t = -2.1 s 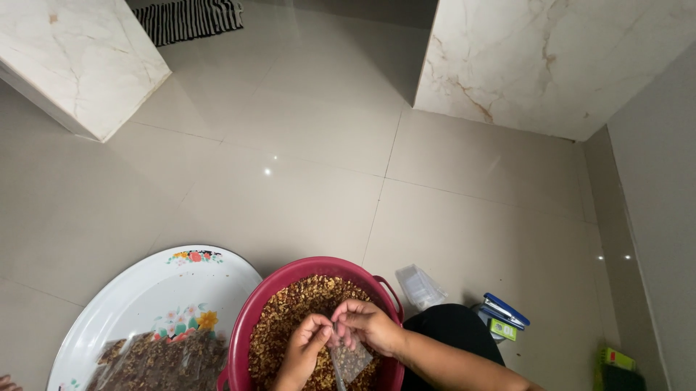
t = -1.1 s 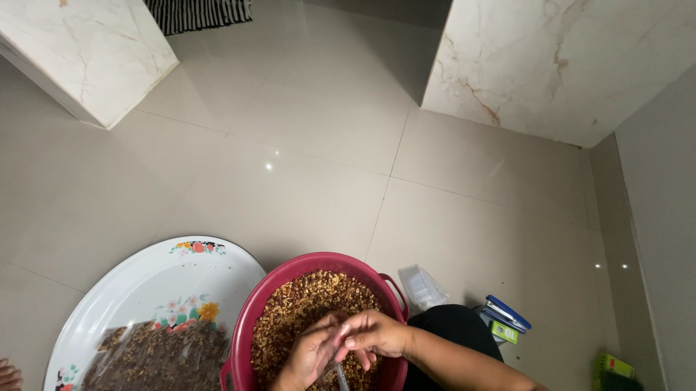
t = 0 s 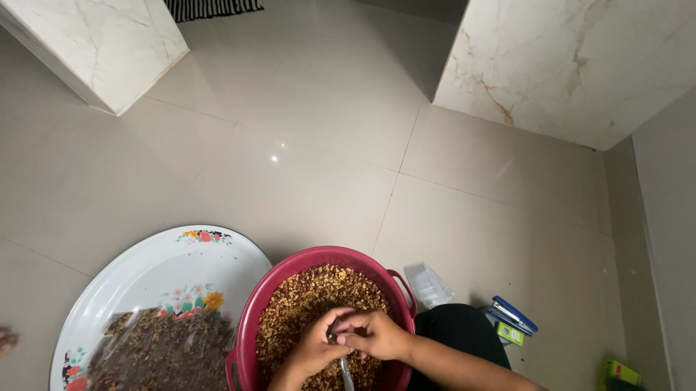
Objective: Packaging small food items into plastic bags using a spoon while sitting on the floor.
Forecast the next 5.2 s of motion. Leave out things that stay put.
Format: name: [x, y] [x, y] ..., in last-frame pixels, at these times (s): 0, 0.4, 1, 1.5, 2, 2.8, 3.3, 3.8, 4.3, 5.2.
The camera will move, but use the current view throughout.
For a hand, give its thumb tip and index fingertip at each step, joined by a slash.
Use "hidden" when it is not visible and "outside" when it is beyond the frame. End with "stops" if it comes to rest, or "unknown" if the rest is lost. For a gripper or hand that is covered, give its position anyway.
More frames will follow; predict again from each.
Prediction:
small clear plastic bag: [340, 331] [341, 329] [337, 331] [331, 329] [315, 328] [316, 324] [320, 329] [323, 328] [325, 328] [320, 323]
metal spoon: [345, 367] [345, 367] [345, 367] [345, 367] [345, 349] [352, 313] [373, 298] [370, 285] [362, 293] [360, 274]
left hand: [353, 345]/[356, 313] [347, 347]/[352, 308] [343, 345]/[338, 297] [341, 338]/[332, 311] [333, 337]/[316, 306] [329, 332]/[313, 304] [330, 334]/[315, 305] [335, 345]/[322, 308] [337, 344]/[320, 307] [324, 335]/[319, 313]
right hand: [343, 340]/[339, 338] [342, 340]/[349, 347] [351, 336]/[342, 331] [349, 325]/[344, 317] [358, 368]/[349, 370] [352, 303]/[355, 297] [377, 279]/[377, 268] [377, 272]/[382, 259] [368, 284]/[372, 271] [374, 259]/[376, 253]

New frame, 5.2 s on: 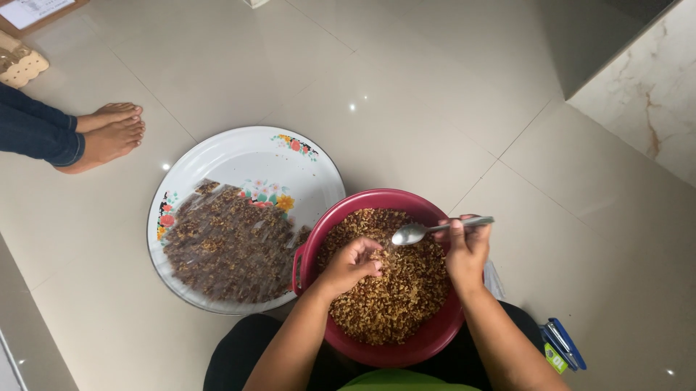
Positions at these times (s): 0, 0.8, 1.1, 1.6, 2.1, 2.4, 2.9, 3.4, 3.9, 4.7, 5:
small clear plastic bag: [377, 257] [376, 277] [378, 275] [381, 276] [381, 276] [380, 273] [380, 272] [378, 264] [376, 261] [377, 266] [382, 272]
metal spoon: [439, 228] [436, 236] [457, 230] [450, 235] [444, 239] [427, 250] [411, 268] [440, 239] [417, 256] [455, 239] [460, 227]
left hand: [378, 268]/[379, 249] [376, 289]/[383, 258] [376, 290]/[386, 258] [378, 289]/[388, 259] [380, 290]/[388, 265] [383, 287]/[385, 266] [385, 286]/[383, 274] [380, 273]/[382, 256] [377, 271]/[379, 252] [381, 278]/[381, 259] [386, 288]/[387, 268]
right hand: [459, 220]/[463, 216] [448, 223]/[449, 219] [472, 219]/[480, 210] [459, 225]/[466, 214] [452, 232]/[456, 220] [438, 240]/[441, 237] [413, 263]/[409, 259] [455, 228]/[465, 217] [422, 246]/[426, 241] [463, 224]/[468, 213] [469, 216]/[479, 202]

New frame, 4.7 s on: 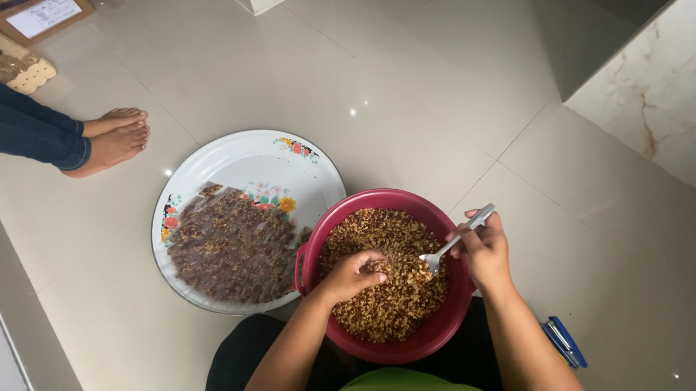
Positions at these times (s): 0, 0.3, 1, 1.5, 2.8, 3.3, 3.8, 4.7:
metal spoon: [456, 239] [461, 227] [443, 233] [468, 246] [444, 263] stops
left hand: [383, 278]/[383, 260] [388, 288]/[389, 269] [391, 289]/[391, 267] [391, 275]/[390, 253] [386, 269]/[381, 263] [374, 272]/[376, 279] [381, 268]/[378, 269] [389, 271]/[381, 277]
right hand: [464, 224]/[468, 213] [469, 216]/[479, 203] [456, 221]/[464, 208] [486, 233]/[492, 226] [383, 274]/[387, 268] [392, 272]/[384, 274] [395, 268]/[390, 271] [397, 248]/[384, 244]

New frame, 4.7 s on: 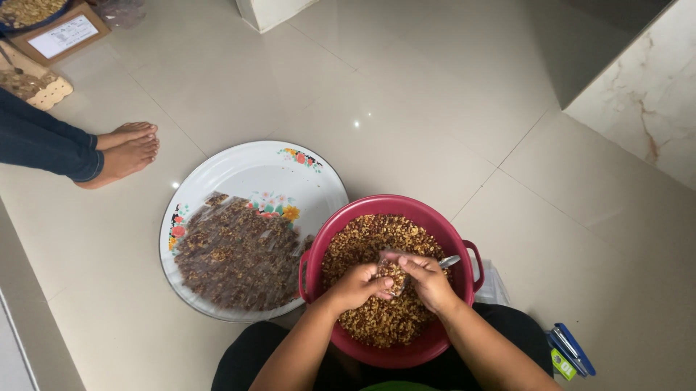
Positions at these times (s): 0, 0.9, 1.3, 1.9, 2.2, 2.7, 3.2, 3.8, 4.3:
left hand: [390, 281]/[383, 286] [390, 289]/[393, 283] [389, 284]/[392, 284] [396, 297]/[396, 279] [395, 299]/[398, 285] [392, 302]/[394, 279] [386, 272]/[387, 267] [385, 276]/[383, 273] [389, 283]/[389, 278]
right hand: [397, 257]/[384, 253] [408, 265]/[389, 257] [394, 267]/[384, 261] [392, 271]/[382, 265] [392, 273]/[383, 264] [397, 269]/[386, 268] [395, 270]/[392, 268] [392, 274]/[392, 277] [393, 275]/[394, 279]

